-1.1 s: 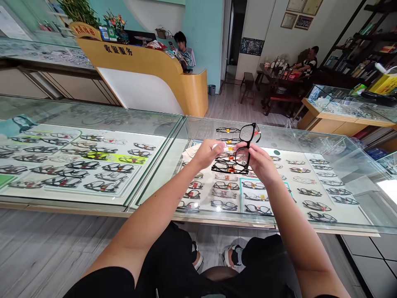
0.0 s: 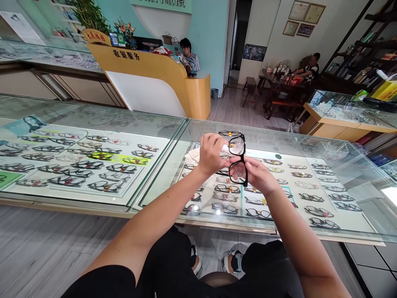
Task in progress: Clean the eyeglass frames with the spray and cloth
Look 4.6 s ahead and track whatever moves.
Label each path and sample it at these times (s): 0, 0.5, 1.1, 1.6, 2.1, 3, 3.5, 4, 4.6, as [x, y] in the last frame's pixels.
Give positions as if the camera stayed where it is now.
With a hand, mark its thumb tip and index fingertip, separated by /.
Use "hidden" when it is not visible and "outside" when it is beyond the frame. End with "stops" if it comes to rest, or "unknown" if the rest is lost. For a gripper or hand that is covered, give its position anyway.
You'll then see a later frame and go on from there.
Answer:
black-framed eyeglasses with orange tag: [238, 159] [246, 151] [251, 148] [246, 150] [243, 152] [244, 151] [247, 151] [245, 154] [262, 153]
small white spray bottle: [224, 149] [230, 153] [225, 146] [188, 131] [189, 134] [196, 135] stops
cream cleaning cloth: [193, 156] [193, 156] [193, 156] [193, 156] [193, 156] [205, 142] [217, 143] [229, 158] [236, 174]
left hand: [240, 157]/[226, 148] [244, 170]/[231, 150] [232, 152]/[221, 139] [193, 133]/[191, 130] [196, 136]/[188, 128] [203, 136]/[203, 141] [215, 134]/[213, 136] [230, 150]/[227, 152] [229, 168]/[234, 166]
right hand: [246, 163]/[231, 161] [250, 153]/[238, 149] [255, 150]/[242, 146] [248, 153]/[238, 152] [245, 155]/[235, 155] [245, 155]/[235, 155] [250, 153]/[239, 153] [249, 158]/[237, 158] [272, 154]/[251, 156]

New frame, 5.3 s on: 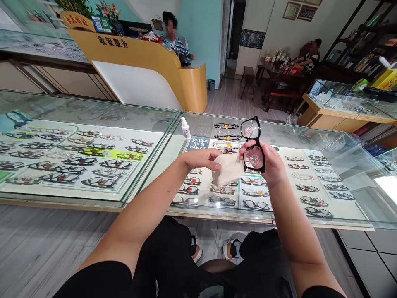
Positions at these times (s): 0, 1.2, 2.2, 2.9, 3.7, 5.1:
black-framed eyeglasses with orange tag: [253, 143] [235, 153] [231, 158] [231, 155] stops
cream cleaning cloth: [228, 168] [218, 151] [223, 149] [233, 146] [235, 144] [228, 144]
left hand: [222, 170]/[221, 173] [222, 138]/[222, 148] [230, 139]/[224, 159] [229, 138]/[227, 147] [235, 150]/[224, 151] [231, 156]/[229, 146]
right hand: [262, 145]/[244, 147] [236, 156]/[225, 159] [232, 163]/[222, 166] [232, 157]/[222, 161] [232, 156]/[222, 164] [233, 154]/[224, 160]

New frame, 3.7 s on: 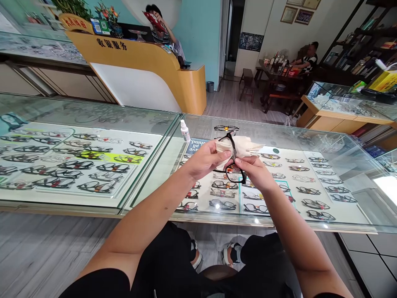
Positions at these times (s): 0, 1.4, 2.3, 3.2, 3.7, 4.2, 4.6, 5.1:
black-framed eyeglasses with orange tag: [233, 158] [234, 159] [232, 161] [229, 162] [246, 149] [245, 154] [251, 162] [244, 152]
cream cleaning cloth: [236, 148] [229, 148] [230, 150] [227, 150] [220, 129] [239, 136] [241, 143] [229, 155]
left hand: [236, 155]/[226, 155] [233, 161]/[230, 150] [234, 161]/[233, 150] [231, 141]/[228, 153] [219, 130]/[223, 128] [229, 153]/[239, 136] [237, 156]/[244, 150] [240, 154]/[235, 158]
right hand: [234, 160]/[223, 168] [234, 158]/[225, 165] [233, 161]/[225, 170] [231, 161]/[223, 170] [251, 147]/[240, 153] [249, 148]/[237, 156] [250, 151]/[241, 164] [252, 148]/[250, 151]

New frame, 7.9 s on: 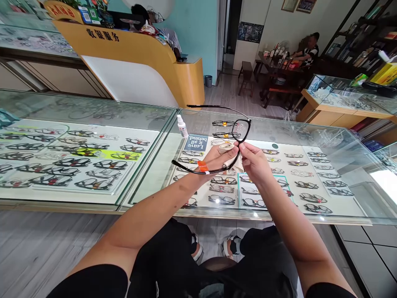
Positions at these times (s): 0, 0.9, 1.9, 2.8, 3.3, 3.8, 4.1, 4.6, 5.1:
black-framed eyeglasses with orange tag: [237, 145] [246, 142] [238, 145] [254, 136] [243, 144] [235, 153] [235, 155] [244, 145] [241, 145]
cream cleaning cloth: [229, 155] [233, 154] [231, 155] [217, 145] [220, 149] [221, 159] [221, 165] [229, 155] [231, 156]
left hand: [240, 149]/[240, 149] [241, 149]/[240, 156] [240, 159]/[239, 149] [224, 137]/[224, 139] [225, 140]/[224, 144] unknown
right hand: [240, 145]/[235, 147] [248, 140]/[243, 141] [241, 145]/[235, 148] [258, 140]/[252, 138] [257, 141]/[249, 138] [246, 152]/[235, 149] [245, 153]/[234, 149] [247, 146]/[243, 145] [243, 146]/[240, 151]

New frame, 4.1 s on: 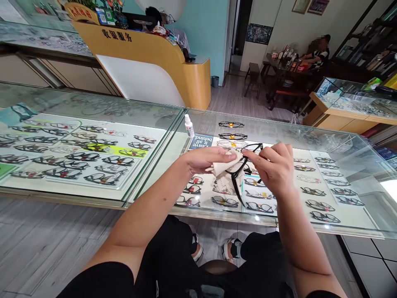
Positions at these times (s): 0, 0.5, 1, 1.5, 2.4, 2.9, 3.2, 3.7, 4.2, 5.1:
black-framed eyeglasses with orange tag: [243, 157] [252, 147] [250, 148] [251, 145] [250, 146] [249, 146] [248, 146] [249, 145] [251, 144] [254, 150]
cream cleaning cloth: [228, 167] [237, 157] [239, 158] [238, 159] [237, 160] [237, 160] [236, 159] [237, 156] [238, 158] [233, 162]
left hand: [239, 157]/[230, 166] [246, 158]/[240, 160] [250, 157]/[234, 166] [251, 152]/[240, 162] [252, 160]/[245, 159] [250, 152]/[239, 161] [252, 157]/[238, 162] [252, 152]/[244, 158] [254, 159]/[246, 157] [239, 145]/[240, 157]
right hand: [253, 156]/[242, 151] [256, 149]/[251, 148] [252, 149]/[248, 153] [253, 148]/[249, 151] [250, 149]/[247, 152] [250, 147]/[246, 150] [248, 148]/[245, 152] [251, 144]/[245, 148] [253, 144]/[246, 147] [260, 152]/[252, 148]

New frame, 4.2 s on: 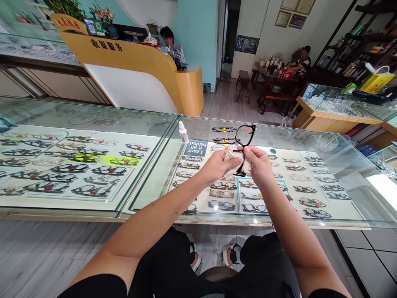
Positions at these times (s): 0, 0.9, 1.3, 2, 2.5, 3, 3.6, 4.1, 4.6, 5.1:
black-framed eyeglasses with orange tag: [243, 147] [246, 153] [254, 146] [243, 155] [234, 156] [236, 157] [235, 159] stops
cream cleaning cloth: [231, 161] [227, 165] [223, 147] [224, 150] [225, 155] [228, 151] [226, 153] [226, 154] [222, 156] [225, 153]
left hand: [246, 161]/[239, 160] [232, 148]/[234, 159] [222, 138]/[227, 143] [230, 142]/[222, 153] [236, 151]/[229, 153] [236, 153]/[228, 152] [231, 142]/[226, 153] [236, 148]/[227, 152] [234, 154]/[229, 152] [229, 142]/[225, 155]
right hand: [245, 147]/[239, 151] [251, 154]/[243, 151] [260, 146]/[258, 144] [240, 152]/[243, 152] [234, 156]/[237, 157] [237, 154]/[236, 159] [235, 157]/[237, 163] stops

